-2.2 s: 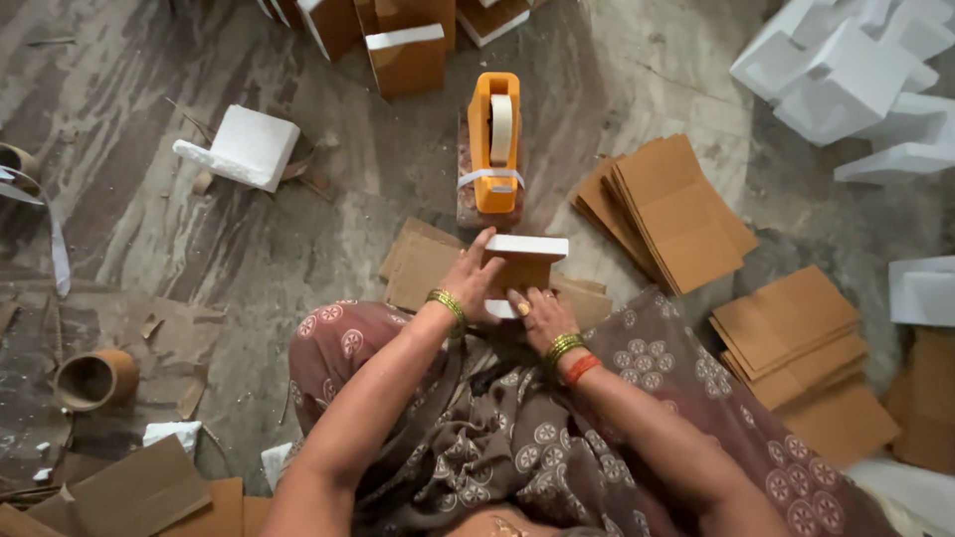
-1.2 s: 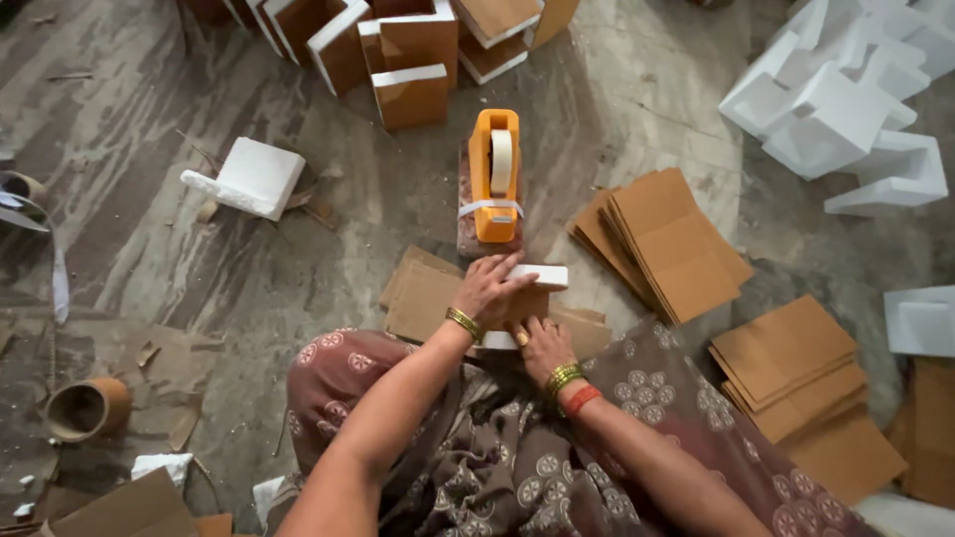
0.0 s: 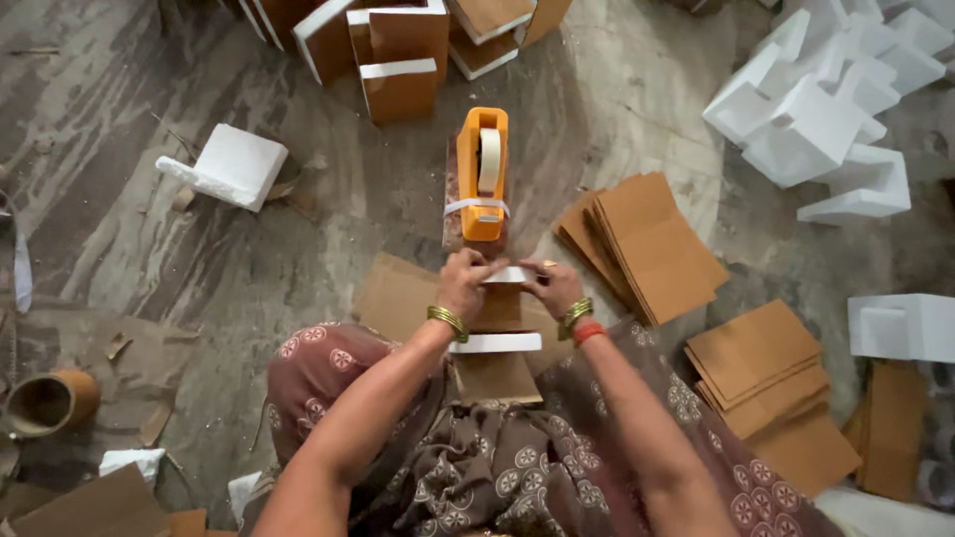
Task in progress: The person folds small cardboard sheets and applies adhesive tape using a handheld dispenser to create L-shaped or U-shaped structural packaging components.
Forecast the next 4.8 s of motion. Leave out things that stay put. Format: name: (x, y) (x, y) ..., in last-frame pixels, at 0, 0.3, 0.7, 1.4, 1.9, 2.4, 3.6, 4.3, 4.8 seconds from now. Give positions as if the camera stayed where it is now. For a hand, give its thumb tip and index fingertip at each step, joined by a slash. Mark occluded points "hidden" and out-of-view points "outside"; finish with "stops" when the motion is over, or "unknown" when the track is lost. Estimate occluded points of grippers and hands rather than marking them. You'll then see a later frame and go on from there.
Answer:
U-shaped foam piece wrapped in cardboard: (495, 309) (487, 304) (485, 303) (488, 304) (487, 307) (490, 312) (502, 318) (513, 322) (514, 320)
left hand: (476, 277)/(506, 258) (466, 277)/(484, 254) (469, 276)/(484, 257) (473, 279)/(492, 258) (471, 280)/(489, 262) (475, 284)/(493, 265) (478, 291)/(484, 273) (486, 289)/(499, 264) (490, 290)/(496, 271)
right hand: (521, 279)/(522, 259) (509, 274)/(509, 254) (499, 198)/(506, 209) (511, 303)/(512, 302) (517, 282)/(523, 270) (509, 232)/(506, 238) (504, 201)/(511, 202) (500, 318)/(510, 322) (514, 312)/(523, 308)

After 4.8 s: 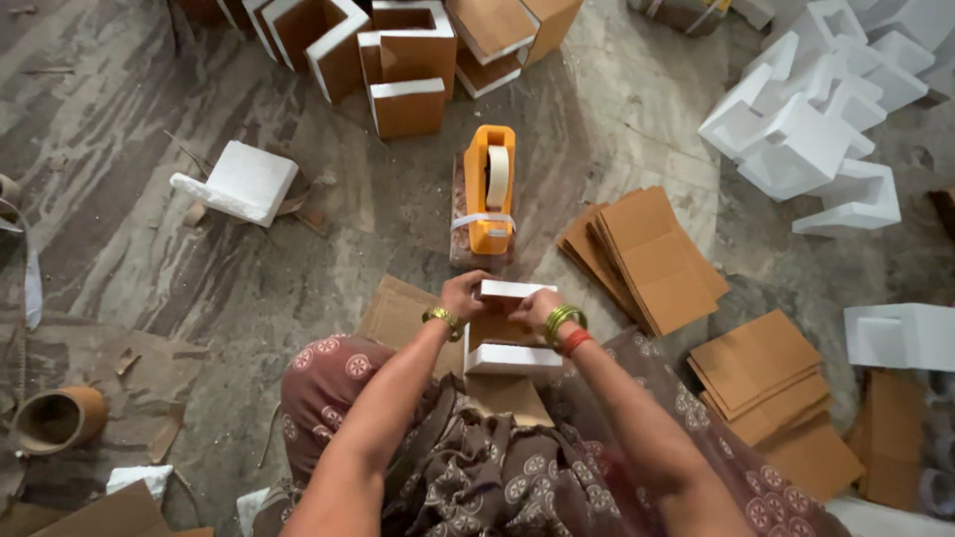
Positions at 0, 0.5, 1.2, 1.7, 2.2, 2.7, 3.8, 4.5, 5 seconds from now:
U-shaped foam piece wrapped in cardboard: (512, 327) (511, 333) (504, 337) (542, 320) (525, 326) (487, 318) (490, 312) (483, 317) (483, 321)
left hand: (488, 298)/(493, 278) (491, 307)/(490, 285) (478, 290)/(472, 291) (501, 295)/(468, 279) (499, 311)/(506, 275) (475, 286)/(495, 269) (474, 287)/(492, 266) (468, 289)/(492, 271) (471, 289)/(495, 274)
right hand: (512, 319)/(520, 315) (497, 249)/(496, 255) (500, 282)/(507, 276) (569, 318)/(589, 309) (564, 322)/(582, 335) (515, 289)/(517, 267) (509, 312)/(509, 312) (519, 249)/(517, 251) (497, 243)/(499, 251)

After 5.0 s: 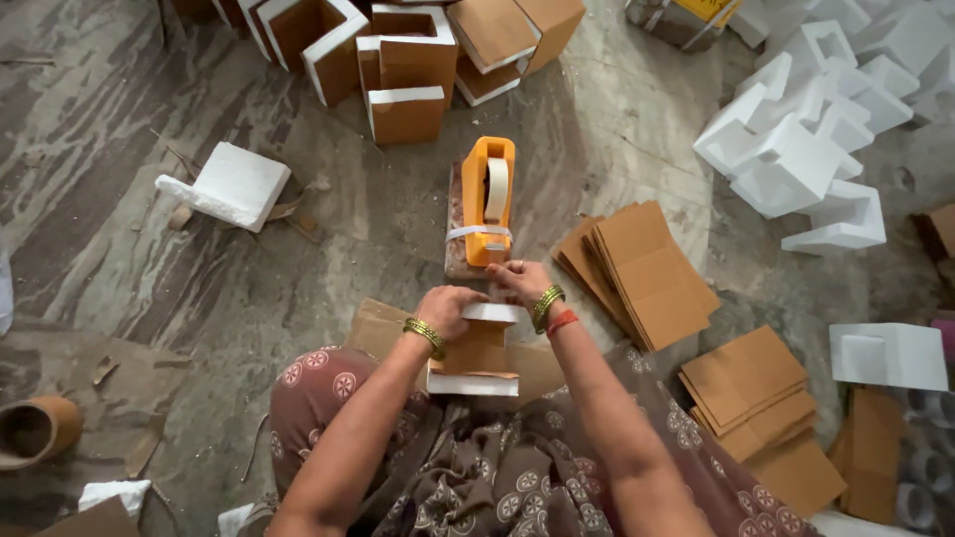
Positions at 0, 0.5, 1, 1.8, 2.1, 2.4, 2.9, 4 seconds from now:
U-shaped foam piece wrapped in cardboard: (475, 349) (481, 368) (481, 351) (498, 347) stops
left hand: (463, 316)/(489, 300) (472, 318)/(491, 308) (468, 324)/(477, 308) (477, 317)/(484, 294) (478, 327)/(481, 301) (475, 320)/(473, 298) (459, 319)/(470, 298) (463, 324)/(460, 298)
right hand: (492, 267)/(494, 275) (482, 285)/(481, 289) (497, 240)/(504, 243) (485, 344)/(493, 354) (482, 336)/(486, 327) (495, 329)/(502, 330) (484, 269)/(487, 276) (522, 338)/(523, 312)

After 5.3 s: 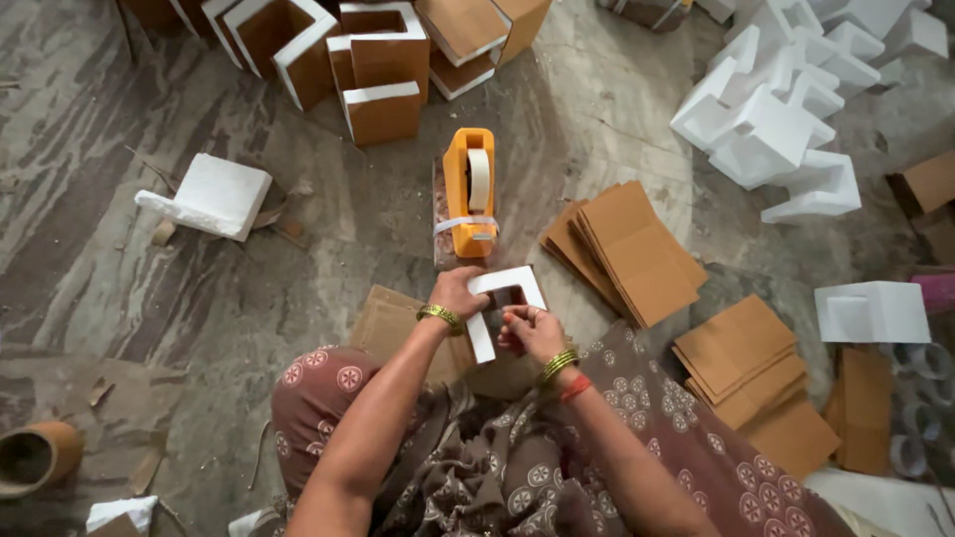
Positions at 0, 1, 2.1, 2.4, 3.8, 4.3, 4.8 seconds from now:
U-shaped foam piece wrapped in cardboard: (504, 309) (502, 319) (496, 341) (503, 360) hidden hidden hidden
white U-shaped foam piece: (871, 312) (871, 312) (871, 312) (871, 312) (871, 312) (761, 240) (797, 218)
left hand: (484, 296)/(483, 273) (482, 298)/(488, 274) (477, 317)/(476, 297) (488, 335)/(488, 312) (430, 288)/(423, 278) (426, 335)/(399, 297) (424, 307)/(399, 273)
right hand: (507, 314)/(504, 313) (510, 295)/(505, 292) (488, 254)/(490, 259) (498, 314)/(506, 311) unknown

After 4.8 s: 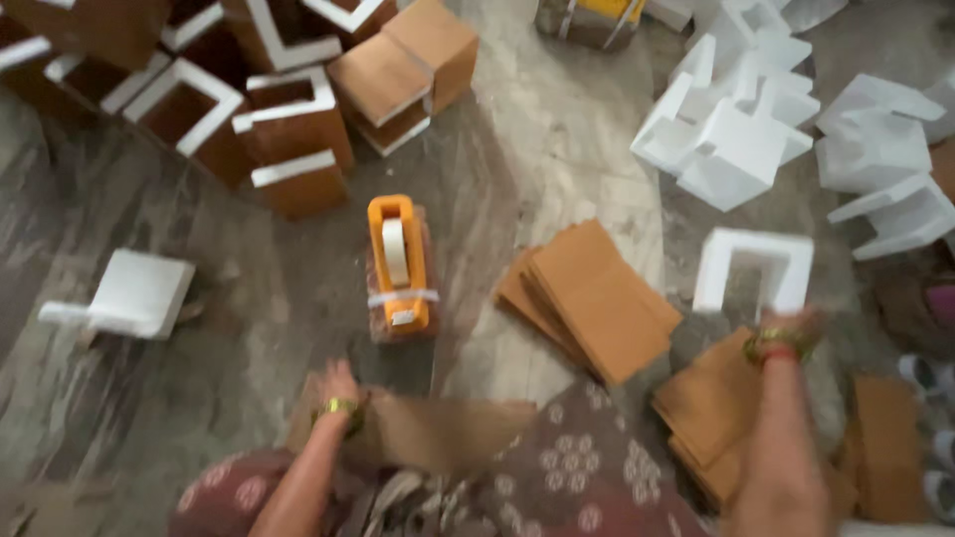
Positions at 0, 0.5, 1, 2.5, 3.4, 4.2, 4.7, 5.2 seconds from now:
white U-shaped foam piece: (754, 272) (507, 432) (480, 420) (424, 413) (425, 415) (420, 432) (421, 416) (413, 411)
large worn flat cardboard piece: (418, 430) (392, 439) (387, 439) (395, 433) stops
left hand: (373, 386)/(344, 350) (344, 368)/(318, 365) (370, 387)/(346, 354) (410, 413)/(399, 385) (405, 409)/(389, 389) (403, 467)/(422, 384) (410, 463)/(416, 376) (403, 460)/(404, 372)
right hand: (751, 316)/(786, 323) (538, 396)/(552, 361) (513, 394)/(545, 369) (439, 381)/(456, 365) (460, 405)/(486, 383) (435, 391)/(418, 362) (569, 336)/(607, 280) (565, 329)/(613, 282)

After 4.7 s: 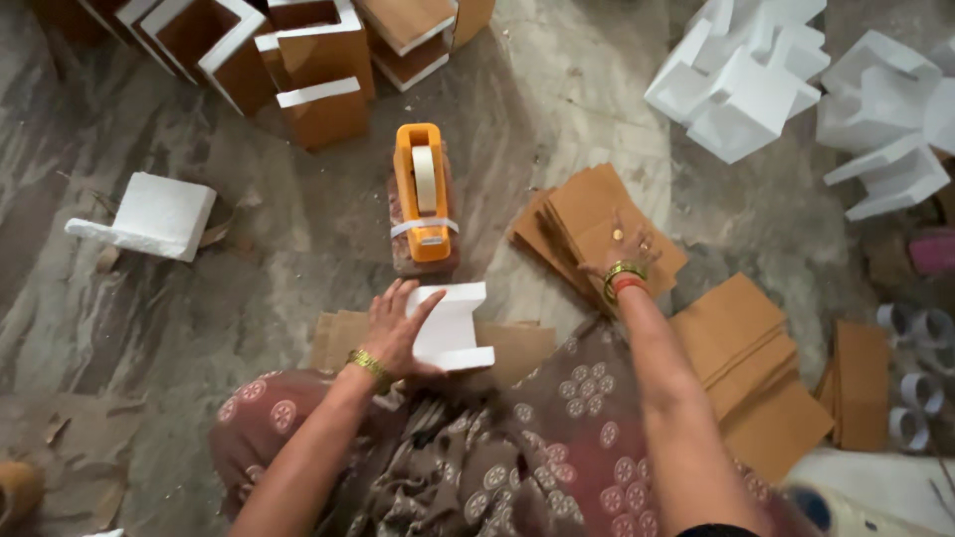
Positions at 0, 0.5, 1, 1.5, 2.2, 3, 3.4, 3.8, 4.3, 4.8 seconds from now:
white U-shaped foam piece: (449, 327) (440, 325) (435, 328) (424, 334) (418, 347) (453, 351) (454, 357) (449, 329) stops
creased brown cardboard sheet: (610, 231) (598, 233) (595, 236) (477, 279) (460, 303) (458, 326) (456, 332) (452, 337) stops
left hand: (439, 373)/(442, 291) (431, 372)/(430, 289) (426, 377)/(426, 295) (440, 380)/(415, 281) (431, 384)/(435, 303) (427, 318)/(430, 303) (417, 318)/(425, 314) (435, 308)/(419, 286) (429, 304)/(426, 278) (425, 305)/(425, 285)
right hand: (581, 265)/(618, 209) (577, 258)/(624, 211) (637, 204)/(640, 218) (486, 289)/(489, 282) (475, 321)/(479, 322) (466, 332)/(464, 336) (474, 320)/(474, 320) (466, 334)/(473, 334) (469, 333)/(476, 329) (478, 326)/(480, 313)

